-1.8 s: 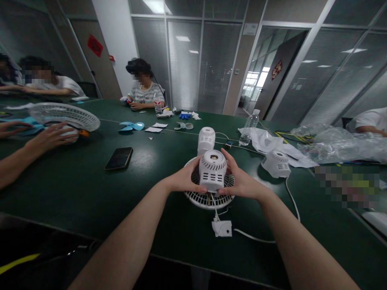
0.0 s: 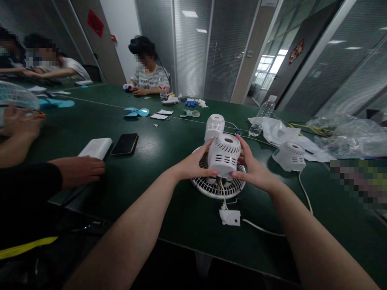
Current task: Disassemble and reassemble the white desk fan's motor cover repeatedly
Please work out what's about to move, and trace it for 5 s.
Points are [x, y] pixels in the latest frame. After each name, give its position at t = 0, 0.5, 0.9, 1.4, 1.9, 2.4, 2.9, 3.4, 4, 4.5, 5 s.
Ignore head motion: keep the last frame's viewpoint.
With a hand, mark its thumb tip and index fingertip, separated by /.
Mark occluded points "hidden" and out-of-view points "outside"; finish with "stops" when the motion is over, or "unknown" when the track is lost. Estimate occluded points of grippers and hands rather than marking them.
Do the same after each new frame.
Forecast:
left hand: [217, 174]/[216, 137] [218, 173]/[216, 140] [218, 172]/[216, 140] [218, 177]/[217, 141] [214, 182]/[216, 141] [217, 182]/[218, 141] [218, 186]/[220, 142] [217, 188]/[219, 140] [215, 178]/[215, 138] stops
right hand: [231, 174]/[237, 135] [232, 169]/[237, 137] [233, 171]/[238, 135] [237, 176]/[237, 140] [235, 184]/[236, 141] [234, 184]/[235, 139] [234, 187]/[234, 146] [234, 182]/[241, 142] [230, 177]/[244, 142] [230, 179]/[242, 144] [231, 179]/[242, 145]

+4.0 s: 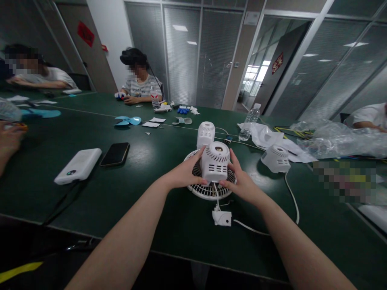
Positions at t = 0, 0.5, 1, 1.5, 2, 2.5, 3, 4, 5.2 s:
left hand: [206, 183]/[204, 145] [206, 183]/[204, 147] [207, 185]/[204, 148] [206, 184]/[205, 149] [207, 183]/[205, 149] [205, 185]/[206, 149] [203, 170]/[204, 152] [209, 180]/[207, 157] [204, 170]/[201, 159]
right hand: [220, 181]/[231, 148] [220, 184]/[230, 150] [221, 184]/[230, 151] [220, 184]/[229, 150] [220, 184]/[230, 151] [222, 183]/[230, 150] [222, 179]/[238, 153] [224, 179]/[234, 151] [233, 183]/[233, 161]

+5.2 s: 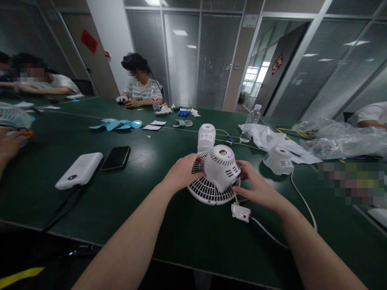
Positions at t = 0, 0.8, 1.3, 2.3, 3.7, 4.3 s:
white vented motor cover: [221, 167] [210, 166] [221, 167] [222, 164] [221, 165] [244, 178]
white fan grille with motor and cord: [213, 181] [213, 182] [212, 180] [211, 184] [210, 185] [230, 192]
left hand: [204, 173]/[202, 162] [198, 165]/[205, 160] [201, 168]/[206, 159] [212, 180]/[209, 156] [210, 177]/[209, 158] [194, 161]/[195, 155]
right hand: [234, 187]/[234, 163] [225, 202]/[214, 196] [242, 180]/[237, 182] [228, 177]/[234, 156] [227, 184]/[232, 162] [248, 202]/[259, 182]

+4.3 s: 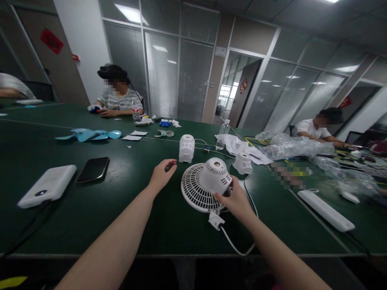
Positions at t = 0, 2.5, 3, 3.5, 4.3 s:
white vented motor cover: [216, 176] [242, 155] stops
white fan grille with motor and cord: [206, 188] [261, 188] [257, 187] [203, 183] [189, 179]
left hand: [176, 166]/[176, 161] [179, 172]/[182, 170] [179, 172]/[182, 170] [182, 169]/[184, 165] [176, 164]/[178, 160]
right hand: [218, 193]/[226, 177] [264, 142]/[267, 147] [262, 196]/[268, 188] [210, 191]/[213, 177] [198, 150]/[197, 142]

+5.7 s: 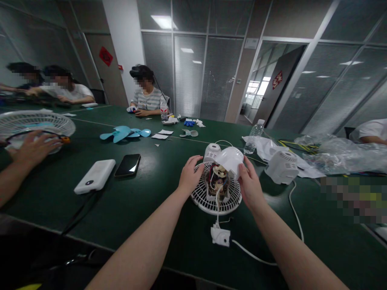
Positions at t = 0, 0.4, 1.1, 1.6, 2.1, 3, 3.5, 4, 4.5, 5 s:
white fan grille with motor and cord: [216, 187] [225, 196] [225, 196] [225, 196] [225, 196] [225, 196] [225, 196] [225, 196] [221, 190] [219, 190]
white vented motor cover: [230, 161] [224, 160] [222, 171] [222, 171] [222, 173] [223, 174] [223, 179] [222, 178] [221, 175] [221, 174]
left hand: [202, 164]/[204, 157] [209, 168]/[212, 157] [214, 174]/[212, 158] [221, 187]/[212, 157] [220, 193]/[214, 159] unknown

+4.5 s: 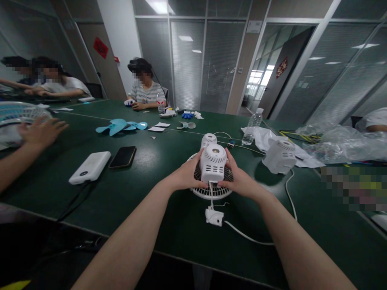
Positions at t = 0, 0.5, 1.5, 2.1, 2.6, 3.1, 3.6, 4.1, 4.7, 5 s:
left hand: [206, 186]/[204, 148] [207, 185]/[204, 149] [206, 185]/[205, 149] [205, 174]/[205, 154] [207, 171]/[205, 155] [209, 172]/[203, 159] [209, 174]/[204, 159] [203, 170]/[201, 157] [195, 164]/[200, 161] [195, 165]/[201, 161]
right hand: [219, 183]/[227, 148] [221, 183]/[227, 149] [221, 182]/[226, 149] [224, 171]/[230, 147] [223, 177]/[229, 149] [223, 177]/[229, 150] [225, 177]/[227, 153] [235, 179]/[226, 165] [227, 189]/[215, 193] [224, 190]/[213, 194]

